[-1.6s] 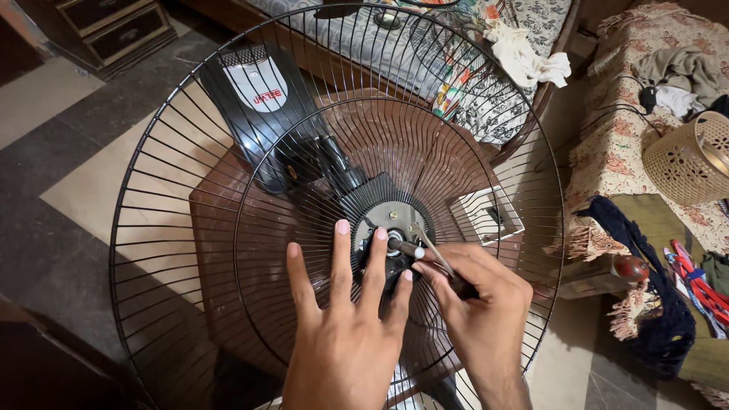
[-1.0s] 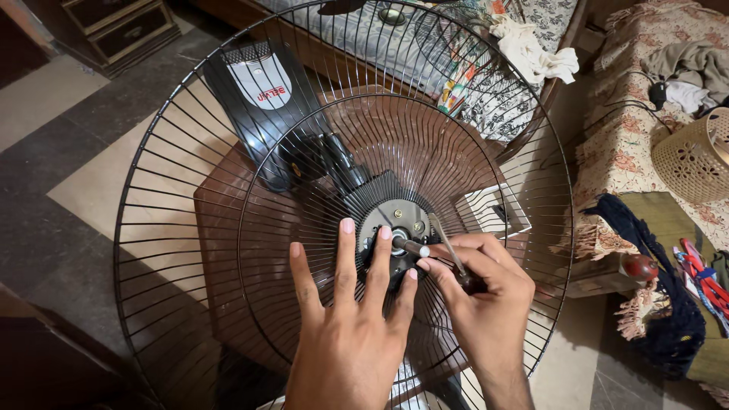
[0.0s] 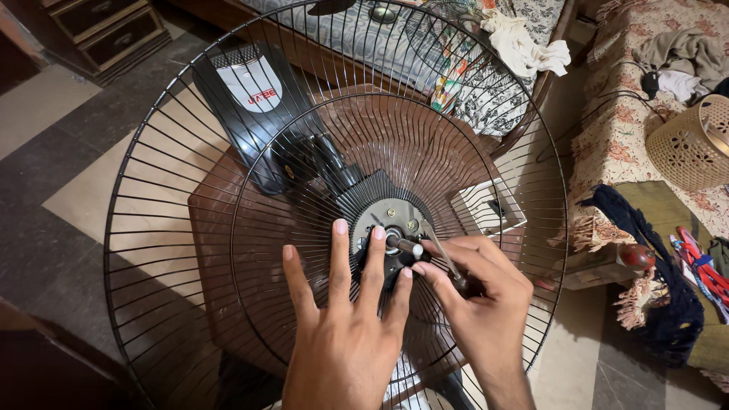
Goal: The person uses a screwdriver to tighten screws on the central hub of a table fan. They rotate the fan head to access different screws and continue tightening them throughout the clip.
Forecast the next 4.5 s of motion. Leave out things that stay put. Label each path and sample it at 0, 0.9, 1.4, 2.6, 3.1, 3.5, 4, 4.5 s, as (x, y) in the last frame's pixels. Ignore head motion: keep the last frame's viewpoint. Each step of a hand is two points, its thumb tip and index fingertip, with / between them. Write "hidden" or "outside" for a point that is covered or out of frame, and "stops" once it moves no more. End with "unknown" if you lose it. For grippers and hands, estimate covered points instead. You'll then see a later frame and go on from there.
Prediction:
screwdriver with brown handle: (454, 271) (536, 307) (540, 298) (493, 294) (489, 276) (483, 271) (478, 279) (475, 273)
left hand: (396, 319)/(402, 268) (418, 338)/(425, 261) (414, 339)/(419, 258) (410, 339)/(410, 260) (414, 341)/(413, 258) (415, 337)/(413, 258) (411, 341)/(411, 262) (411, 343)/(415, 257)
right hand: (420, 267)/(434, 240) (532, 313)/(573, 308) (549, 323)/(557, 301) (499, 311)/(519, 272) (546, 296)/(556, 242) (535, 302)/(536, 250) (494, 301)/(507, 272) (505, 292)/(504, 257)

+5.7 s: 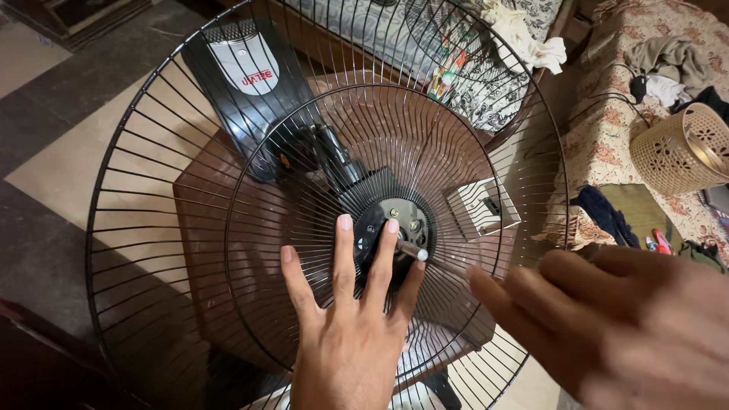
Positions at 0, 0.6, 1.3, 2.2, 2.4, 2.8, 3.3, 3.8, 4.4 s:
screwdriver with brown handle: (496, 285) (494, 261) (495, 263) (489, 262) (492, 258) (485, 265) (489, 258) (485, 261) (509, 267)
right hand: (530, 314)/(476, 283) (550, 300)/(493, 253) (528, 278)/(506, 241) (526, 291)/(506, 258) (510, 275)/(527, 281) (536, 277)/(487, 255) (498, 272)/(525, 287) (515, 272)/(485, 248) (518, 284)/(521, 252)

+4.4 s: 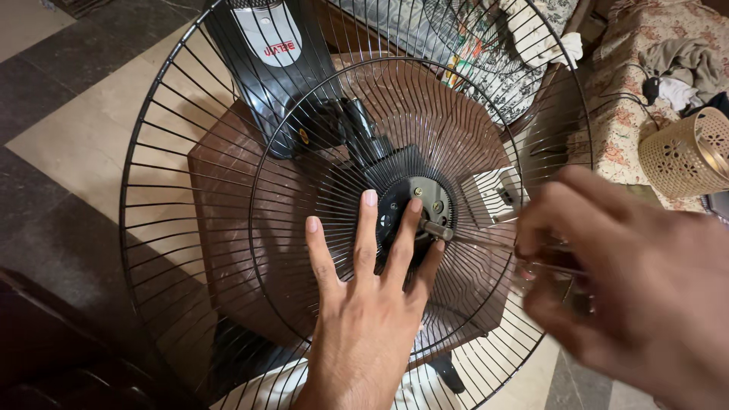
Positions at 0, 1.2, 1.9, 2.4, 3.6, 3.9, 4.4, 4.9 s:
screwdriver with brown handle: (524, 254) (534, 266) (527, 268) (528, 268) (526, 279) (526, 270) (516, 276) (518, 265)
left hand: (408, 304)/(443, 238) (418, 300)/(440, 233) (430, 326)/(442, 237) (432, 325)/(441, 238) (429, 321)/(443, 237) (425, 320)/(443, 234) (427, 307)/(447, 236) (403, 308)/(443, 237)
right hand: (533, 270)/(537, 239) (576, 287)/(588, 278) (559, 288)/(578, 261) (567, 292)/(619, 248) (567, 294)/(578, 292) (532, 287)/(552, 263) (516, 303)/(530, 284) (535, 295)/(527, 264)

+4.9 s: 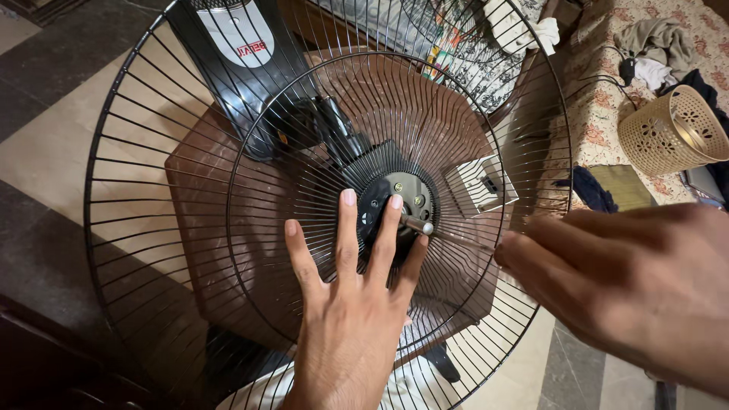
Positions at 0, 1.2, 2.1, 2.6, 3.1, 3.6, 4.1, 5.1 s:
screwdriver with brown handle: (505, 253) (497, 250) (483, 243) (483, 248) (475, 248) (485, 242) stops
left hand: (393, 302)/(430, 229) (398, 305)/(429, 228) (404, 306)/(420, 233) (409, 298)/(419, 226) (412, 301)/(416, 231) (418, 309)/(416, 230) (408, 305)/(416, 229) (398, 304)/(412, 229)
right hand: (522, 282)/(513, 252) (509, 267)/(500, 235) (556, 259)/(493, 221) (546, 274)/(503, 241) (525, 251)/(488, 237) (515, 259)/(521, 255) (520, 263)/(485, 237) (521, 252)/(493, 212)

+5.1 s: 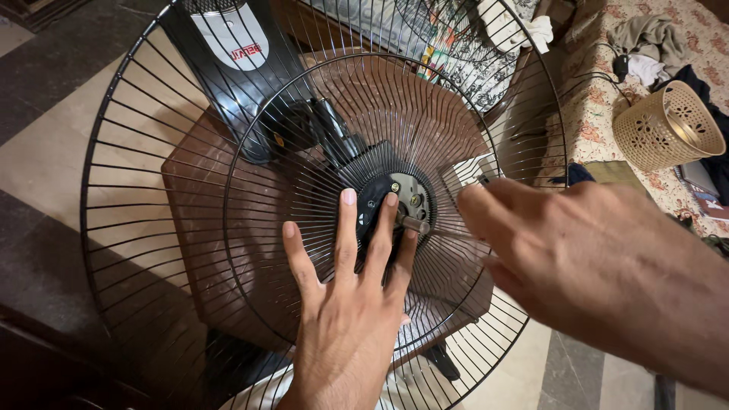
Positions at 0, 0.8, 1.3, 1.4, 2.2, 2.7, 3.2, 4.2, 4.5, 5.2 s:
right hand: (513, 250)/(486, 211) (518, 245)/(489, 222) (509, 257)/(507, 219) (509, 246)/(496, 211) (513, 244)/(495, 220) (513, 258)/(501, 222) (535, 254)/(502, 226) (505, 250)/(508, 228) (533, 249)/(522, 224) (529, 237)/(502, 224)

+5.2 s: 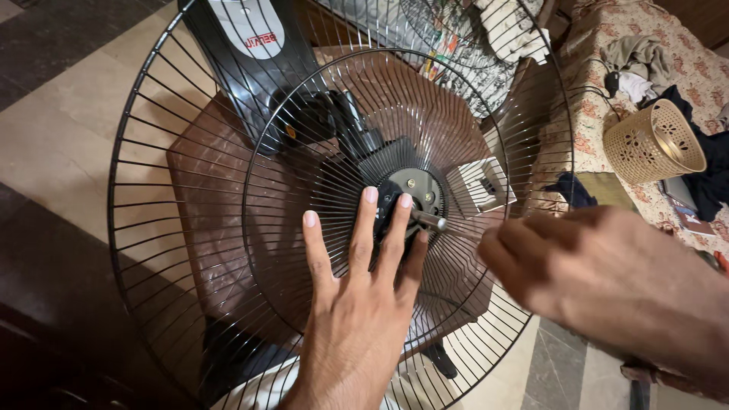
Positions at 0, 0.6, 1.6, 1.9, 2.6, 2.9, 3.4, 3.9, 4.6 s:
screwdriver with brown handle: (490, 240) (481, 230) (519, 226) (512, 226) (611, 246) (583, 242) (588, 255) (543, 234) (537, 225)
left hand: (404, 296)/(421, 232) (401, 297)/(421, 230) (438, 283)/(434, 239) (424, 236)/(436, 185) (459, 212)/(458, 212) (472, 229)/(468, 219) (456, 148)/(495, 109) (396, 147)/(454, 99) (398, 153)/(452, 98)
right hand: (531, 242)/(506, 228) (519, 242)/(519, 229) (503, 208)/(461, 142) (476, 203)/(442, 106) (682, 207)/(684, 159) (614, 244)/(624, 193) (631, 264)/(668, 209) (574, 245)/(608, 217) (586, 235)/(611, 197)

